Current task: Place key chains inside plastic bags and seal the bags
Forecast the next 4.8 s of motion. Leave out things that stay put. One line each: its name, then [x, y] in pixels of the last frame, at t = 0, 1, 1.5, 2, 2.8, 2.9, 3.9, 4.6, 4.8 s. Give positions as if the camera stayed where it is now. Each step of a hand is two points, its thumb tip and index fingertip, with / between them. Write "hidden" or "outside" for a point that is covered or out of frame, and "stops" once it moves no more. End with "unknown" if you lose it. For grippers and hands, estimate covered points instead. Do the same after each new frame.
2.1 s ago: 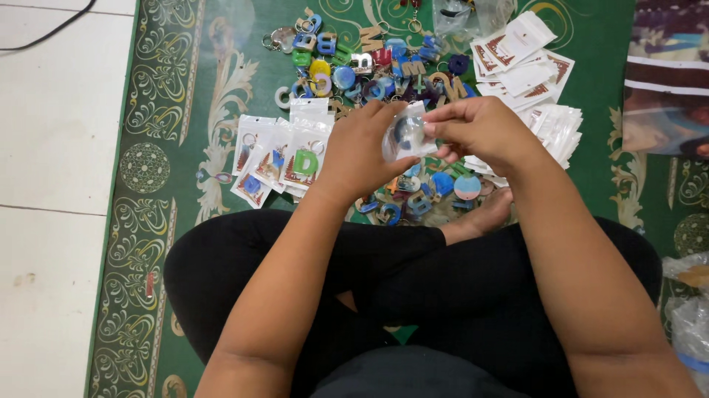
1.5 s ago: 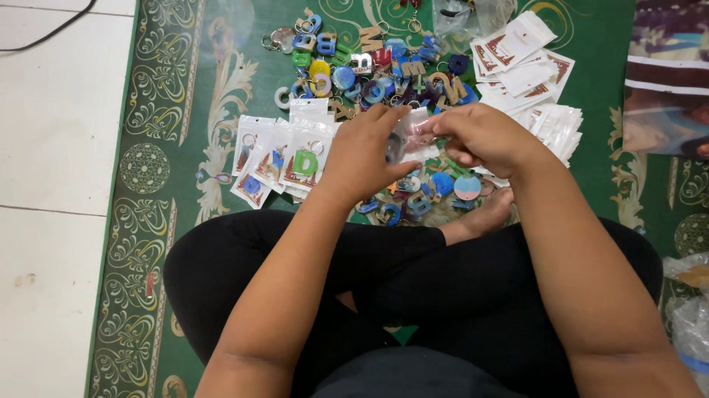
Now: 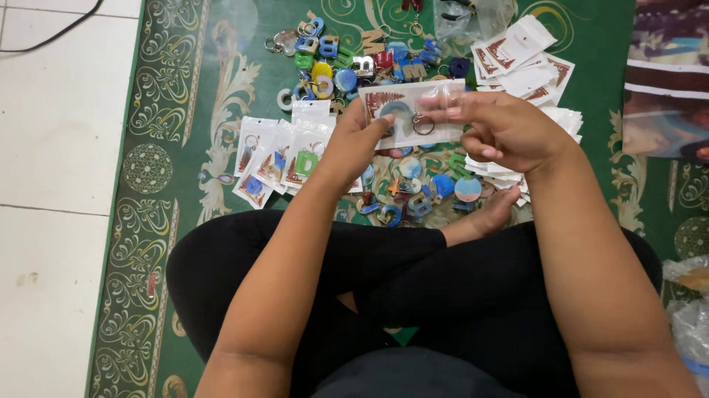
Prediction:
white printed zip bag for letter C: [412, 113] [425, 115] [427, 158] [428, 154] [427, 159] [421, 157] [315, 147] [291, 155] [295, 155]
blue-grey letter C keychain: [395, 117] [413, 126] [421, 171] [425, 171] [430, 173] [422, 172] [315, 158] hidden hidden
left hand: [386, 116]/[389, 102] [409, 142]/[400, 126] [420, 148]/[420, 146] [410, 128]/[415, 130] [411, 127]/[409, 128] [408, 127]/[403, 127] [304, 114]/[303, 116] [272, 129]/[262, 130] [286, 122]/[277, 123]
right hand: [455, 112]/[427, 101] [447, 83]/[443, 87] [420, 123]/[429, 120] [418, 116]/[458, 131] [423, 98]/[464, 126] [423, 103]/[461, 127] [514, 88]/[506, 91] [495, 117]/[499, 100] [501, 106]/[502, 108]

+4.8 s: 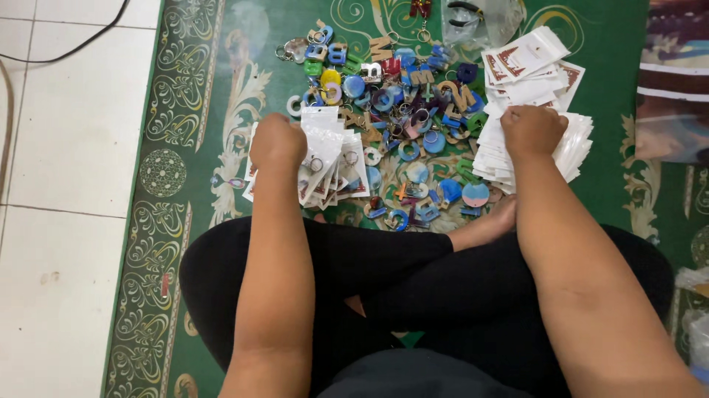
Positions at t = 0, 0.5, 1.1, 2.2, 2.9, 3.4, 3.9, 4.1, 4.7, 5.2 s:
white printed zip bag for blue letter: [516, 124] [486, 102] [434, 144] [420, 123] [407, 131] [413, 134] [422, 149] [420, 150] [398, 128] [396, 129]
left hand: [297, 129]/[289, 130] [368, 119]/[360, 119] [420, 146]/[422, 148] [418, 135]/[416, 156] [402, 148]/[394, 171] [419, 163]/[399, 95] [419, 182]/[422, 119] [430, 179]/[425, 120] [413, 150]/[392, 102] [412, 153]/[388, 104]
right hand: [511, 111]/[512, 113] [526, 87]/[527, 83] [485, 105]/[462, 104] [417, 152]/[423, 144] [419, 129]/[424, 131] [419, 126]/[415, 115] [425, 153]/[423, 152] [423, 161]/[416, 146] [457, 126]/[456, 118] [450, 124]/[448, 114]

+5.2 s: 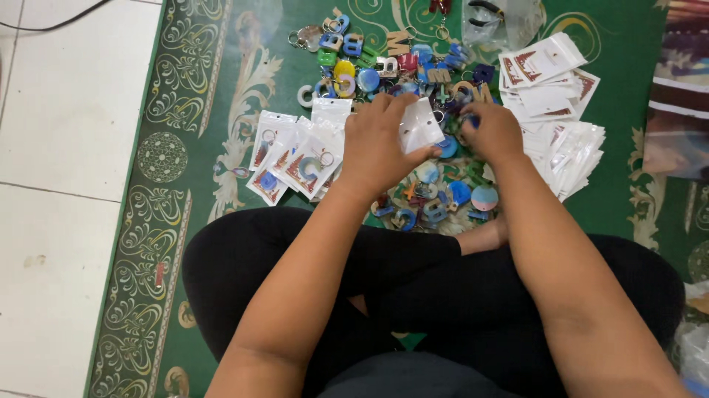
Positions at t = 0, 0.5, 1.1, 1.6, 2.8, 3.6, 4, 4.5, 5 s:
bright blue letter keychain: [470, 122] [490, 111] [499, 105] [508, 117] [483, 114] [468, 121] [496, 114] [478, 132] [488, 100]
left hand: [434, 151]/[413, 98] [435, 150]/[410, 101] [436, 156]/[414, 106] [440, 159]/[417, 109] [437, 160]/[418, 110] [440, 155]/[424, 102] [443, 157]/[424, 103] [440, 159]/[426, 103] [441, 160]/[435, 99]
right hand: [465, 125]/[463, 114] [503, 97]/[487, 105] [519, 90]/[503, 82] [498, 93]/[505, 86] [489, 100]/[466, 89] [477, 109]/[477, 101] [529, 67]/[488, 88] [470, 110]/[476, 99] [481, 104]/[483, 79]

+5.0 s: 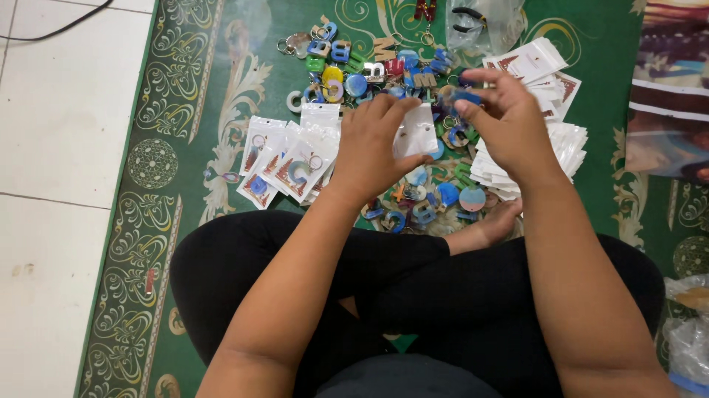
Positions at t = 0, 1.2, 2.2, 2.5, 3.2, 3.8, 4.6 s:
white printed zip bag for blue letter: [414, 130] [420, 140] [422, 142] [424, 142] [420, 137] [417, 102] [417, 105]
bright blue letter keychain: [466, 101] [435, 130] [416, 143] [408, 147] [401, 148] [408, 108] [400, 110]
left hand: [424, 160]/[416, 101] [427, 172]/[424, 108] [428, 172]/[429, 112] [427, 171]/[427, 113] [423, 167]/[422, 108] [373, 89]/[381, 87] [388, 98]/[390, 95]
right hand: [460, 105]/[461, 80] [448, 128]/[444, 116] [449, 133]/[450, 129] [443, 142]/[443, 136] [446, 146]/[426, 129] [469, 119]/[440, 95] [460, 126]/[426, 96]

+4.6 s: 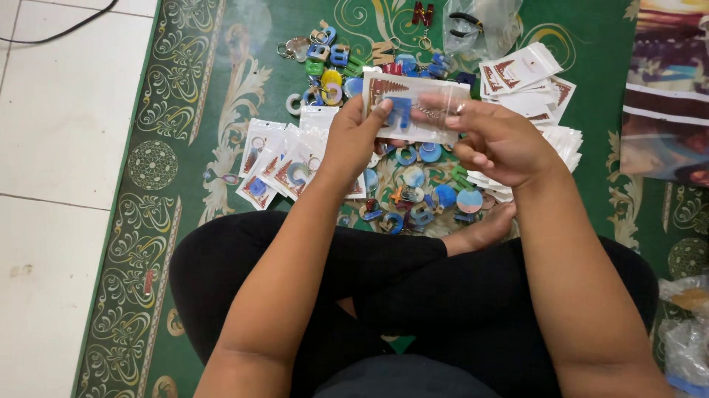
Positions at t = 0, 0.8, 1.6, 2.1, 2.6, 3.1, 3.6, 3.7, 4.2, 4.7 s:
white printed zip bag for blue letter: [415, 107] [435, 120] [418, 154] [402, 137] [396, 142] [300, 166] [275, 150] [270, 147] [286, 174] [286, 174]
bright blue letter keychain: [399, 112] [423, 130] [413, 168] [397, 153] [391, 155] hidden hidden hidden [279, 173] [279, 173]
white printed zip bag: [526, 66] [526, 66] [526, 66] [526, 66] [526, 66] [526, 66] [531, 48] [533, 48] [537, 63] [404, 98]
left hand: [387, 101]/[388, 97] [417, 127]/[415, 118] [427, 139]/[426, 122] [390, 102]/[399, 105] [388, 108]/[388, 113] [289, 131]/[289, 132] [296, 130]/[286, 130] [302, 127]/[289, 125] [344, 132]/[330, 125] [391, 117]/[403, 114]
right hand: [457, 127]/[424, 99] [456, 89]/[459, 88] [418, 118]/[440, 135] [426, 118]/[430, 118] [423, 122]/[437, 135] [470, 140]/[470, 155] [497, 95]/[518, 67] [498, 100]/[517, 79] [509, 95]/[513, 90] [397, 137]/[399, 131]

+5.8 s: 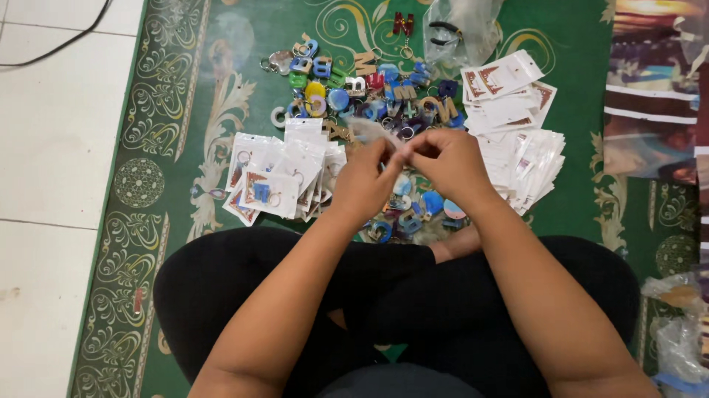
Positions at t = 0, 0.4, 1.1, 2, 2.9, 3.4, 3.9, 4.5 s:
white printed zip bag: [373, 132] [377, 140] [369, 157] [390, 164] [358, 146] [333, 145] [335, 150] [357, 162]
blue and tan rounded letter keychain: [438, 146] [438, 146] [438, 146] [438, 146] [438, 146] [435, 146] [450, 105] [439, 134]
left hand: [410, 152]/[396, 165] [390, 144]/[388, 169] [380, 158]/[376, 175] [403, 186]/[398, 130] [395, 158]/[363, 116] [394, 158]/[361, 116] [391, 161]/[359, 118] [414, 177]/[387, 122]
right hand: [402, 156]/[406, 151] [402, 159]/[402, 158] [398, 159]/[381, 159] [398, 169]/[391, 162] [461, 144]/[442, 130] [432, 159]/[436, 136] [461, 97]/[455, 96] [436, 115]/[433, 116]

